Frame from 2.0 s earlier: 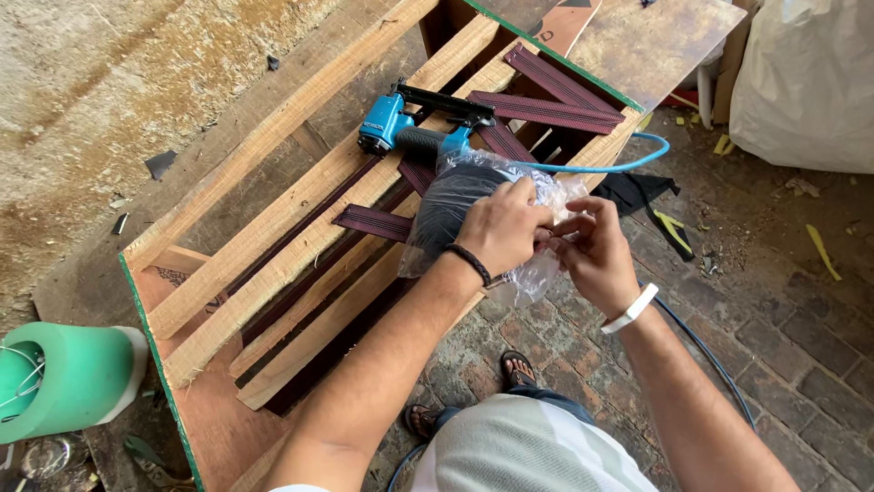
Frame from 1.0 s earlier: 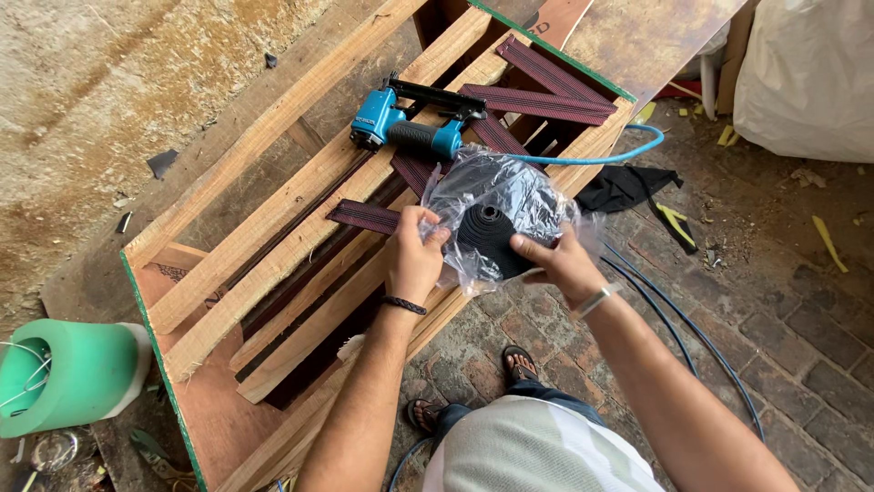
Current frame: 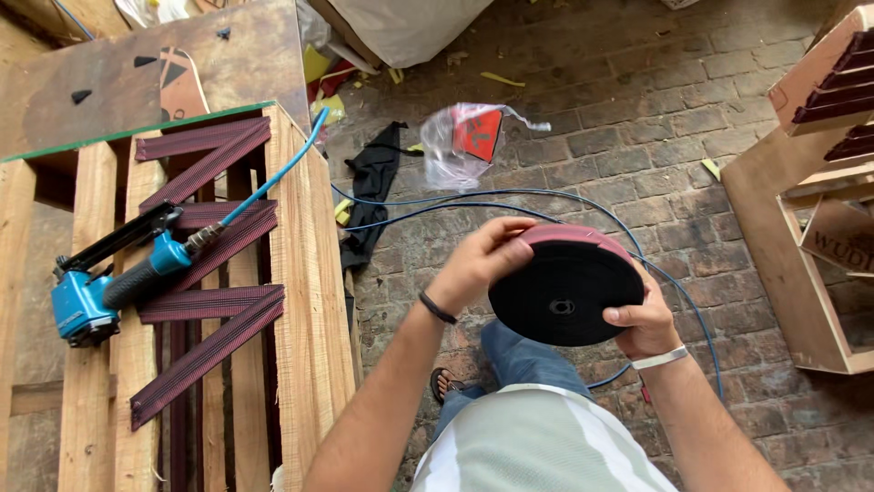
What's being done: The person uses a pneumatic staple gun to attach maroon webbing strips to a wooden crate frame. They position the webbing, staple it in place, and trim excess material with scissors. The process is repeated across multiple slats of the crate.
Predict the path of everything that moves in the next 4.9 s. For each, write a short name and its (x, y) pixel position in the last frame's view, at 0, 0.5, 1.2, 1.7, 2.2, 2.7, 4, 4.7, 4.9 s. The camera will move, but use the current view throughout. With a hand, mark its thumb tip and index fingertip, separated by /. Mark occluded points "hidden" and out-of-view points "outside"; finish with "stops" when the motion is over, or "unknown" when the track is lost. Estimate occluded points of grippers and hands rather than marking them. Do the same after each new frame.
maroon webbing roll: (564, 290) (515, 265) (458, 287) (452, 290) (455, 290) (457, 290) (459, 267) (439, 218) (396, 201)
left hand: (526, 250)/(534, 224) (494, 271)/(478, 235) (359, 302)/(371, 295) (401, 288)/(404, 284) (410, 283)/(409, 280) (417, 283)/(416, 279) (282, 362)/(282, 353) (375, 329)/(343, 309) (493, 297)/(474, 274)
right hand: (607, 317)/(597, 255) (550, 293)/(526, 247) (510, 280)/(463, 249) (507, 288)/(462, 253) (505, 290)/(463, 256) (507, 292)/(464, 259) (514, 259)/(466, 222) (482, 225)/(444, 194) (447, 198)/(415, 187)

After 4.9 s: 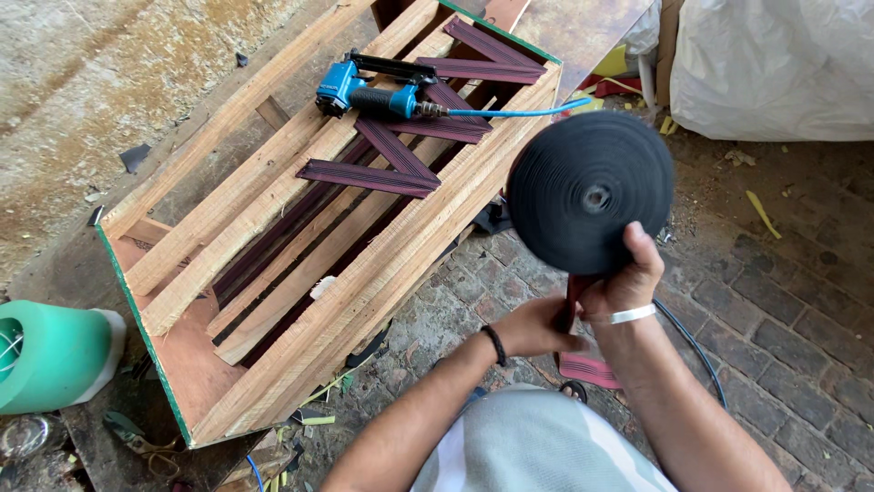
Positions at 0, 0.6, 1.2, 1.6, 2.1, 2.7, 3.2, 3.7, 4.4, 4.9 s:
maroon webbing roll: (591, 194) (686, 202) (420, 233) (428, 241) (493, 281) (576, 241) (754, 183) (565, 235) (564, 240) (617, 201)
left hand: (582, 335)/(584, 306) (237, 185)/(244, 180) (317, 245)/(313, 212) (396, 264)/(374, 218) (488, 288)/(507, 236) (587, 311)/(543, 259) (413, 347)/(409, 340) (560, 267)/(543, 230) (560, 308)/(545, 275) (495, 345)/(494, 332)
right hand: (635, 227)/(615, 199) (684, 257)/(674, 212) (430, 285)/(431, 239) (450, 283)/(485, 184) (532, 313)/(564, 196) (604, 263)/(600, 229) (796, 218)/(769, 184) (588, 286)/(590, 241) (573, 265)/(597, 233) (633, 246)/(637, 196)

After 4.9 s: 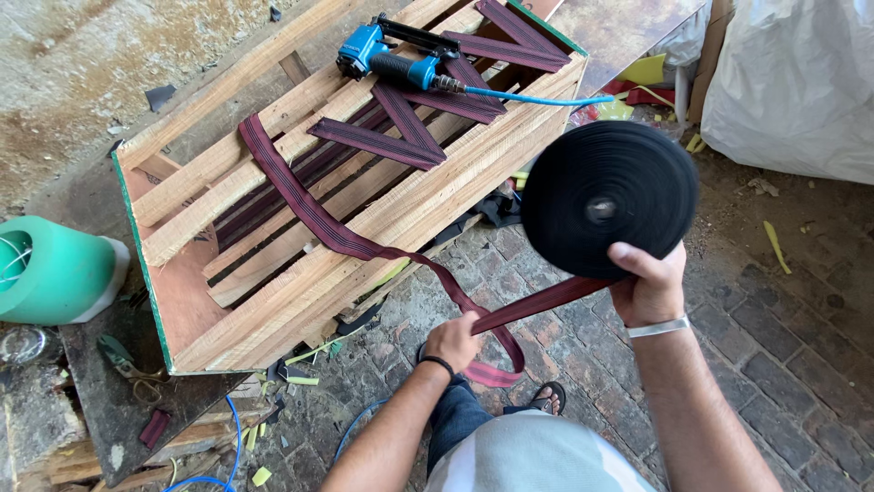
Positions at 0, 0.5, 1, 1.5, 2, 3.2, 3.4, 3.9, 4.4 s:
maroon webbing roll: (609, 201) (605, 210) (649, 202) (627, 196) (569, 232) (541, 252) (537, 259) (558, 222) (682, 197)
left hand: (476, 334)/(477, 321) (543, 323)/(532, 268) (442, 314)/(432, 307) (563, 333)/(566, 339) (534, 279)/(570, 257) (526, 277)/(515, 224) (522, 268)/(551, 235) (600, 307)/(599, 305) (475, 332)/(471, 333)
right hand: (617, 248)/(631, 199) (607, 258)/(620, 208) (693, 231)/(703, 168) (644, 237)/(690, 179) (608, 298)/(615, 210) (564, 290)/(593, 214) (530, 297)/(547, 225) (570, 245)/(608, 219) (707, 232)/(761, 182)

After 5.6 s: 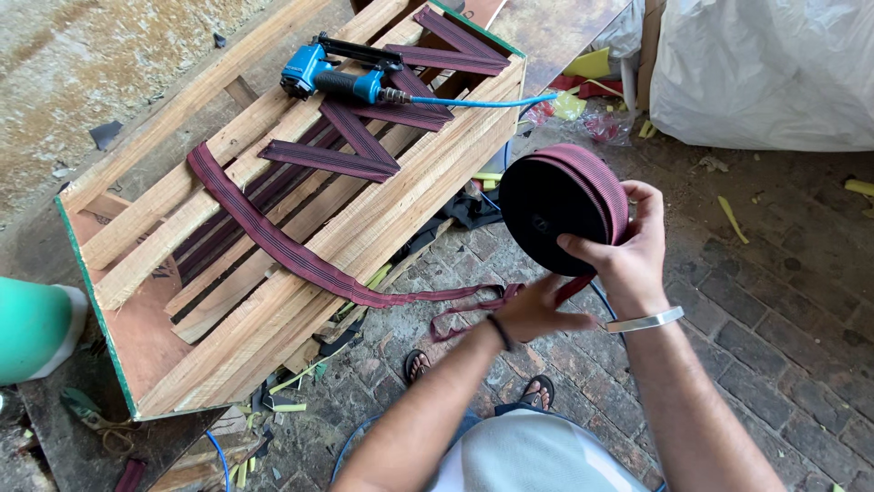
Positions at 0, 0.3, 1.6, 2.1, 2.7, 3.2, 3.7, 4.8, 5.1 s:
maroon webbing roll: (563, 209) (590, 197) (530, 246) (537, 247) (545, 263) (581, 202) (656, 194) (624, 188) (673, 181)
left hand: (582, 326)/(575, 278) (529, 314)/(527, 322) (520, 270)/(515, 219) (517, 267)/(480, 206) (535, 275)/(543, 227) (585, 306)/(582, 311) (477, 315)/(465, 315) (599, 298)/(604, 304) (487, 317)/(474, 298)
right hand: (564, 239)/(616, 186) (588, 235)/(663, 167) (573, 303)/(579, 222) (555, 274)/(573, 218) (532, 293)/(539, 234) (585, 241)/(638, 195) (669, 235)/(725, 164) (623, 231)/(694, 179) (655, 233)/(703, 165)

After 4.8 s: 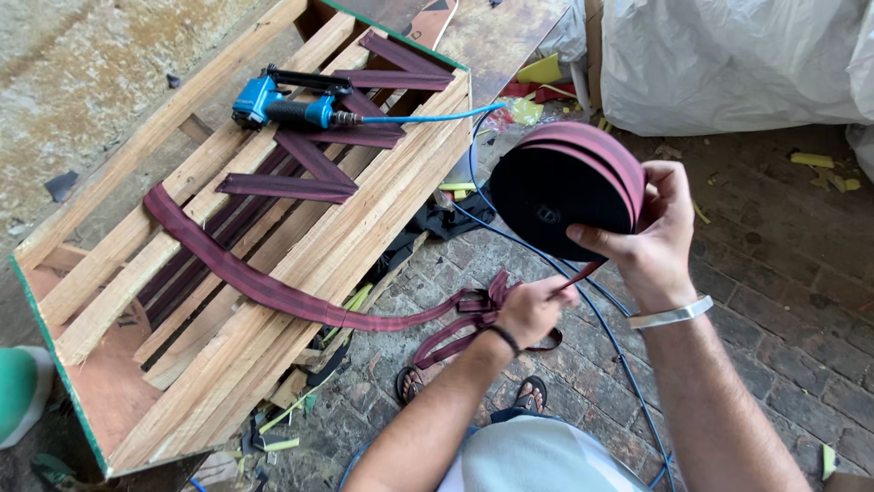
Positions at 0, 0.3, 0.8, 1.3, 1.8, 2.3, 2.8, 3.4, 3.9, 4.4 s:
maroon webbing roll: (567, 191) (607, 181) (569, 198) (593, 191) (606, 190) (582, 184) (583, 173) (563, 245) (507, 296) (494, 296)
left hand: (565, 298)/(571, 304) (465, 330)/(450, 312) (552, 305)/(556, 314) (534, 325)/(528, 275) (514, 326)/(504, 303) (488, 334)/(484, 319) (538, 352)/(539, 343) (550, 267)/(538, 237) (528, 320)/(496, 291) (520, 332)/(520, 332)
right hand: (572, 232)/(627, 177) (598, 230)/(631, 165) (578, 235)/(617, 185) (596, 225)/(641, 173) (609, 228)/(662, 177) (604, 225)/(645, 177) (593, 214)/(632, 144) (598, 274)/(571, 194) (530, 313)/(521, 262) (518, 317)/(508, 233)

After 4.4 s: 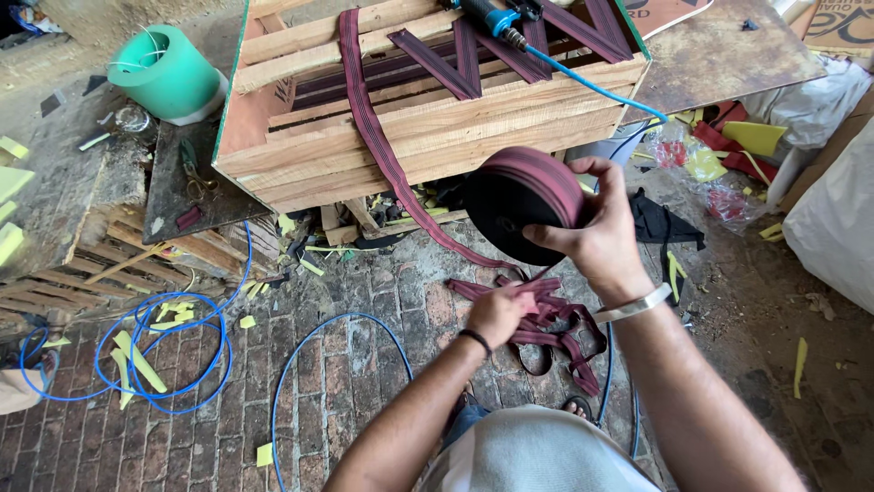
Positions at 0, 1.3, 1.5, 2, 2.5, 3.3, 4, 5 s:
maroon webbing roll: (524, 206) (526, 212) (527, 209) (516, 205) (510, 207) (521, 199) (531, 190) (540, 192)
left hand: (528, 296)/(529, 301) (542, 302)/(547, 291) (515, 351)/(487, 285) (506, 355)/(493, 312) (501, 338)/(493, 347) (508, 345)/(502, 301) (552, 311)/(535, 243) (496, 383)/(492, 330)
right hand: (529, 233)/(574, 168) (529, 245)/(555, 160) (525, 247)/(555, 161) (513, 245)/(542, 169) (516, 240)/(556, 155) (513, 242)/(559, 151) (528, 238)/(581, 130) (536, 233)/(591, 132)

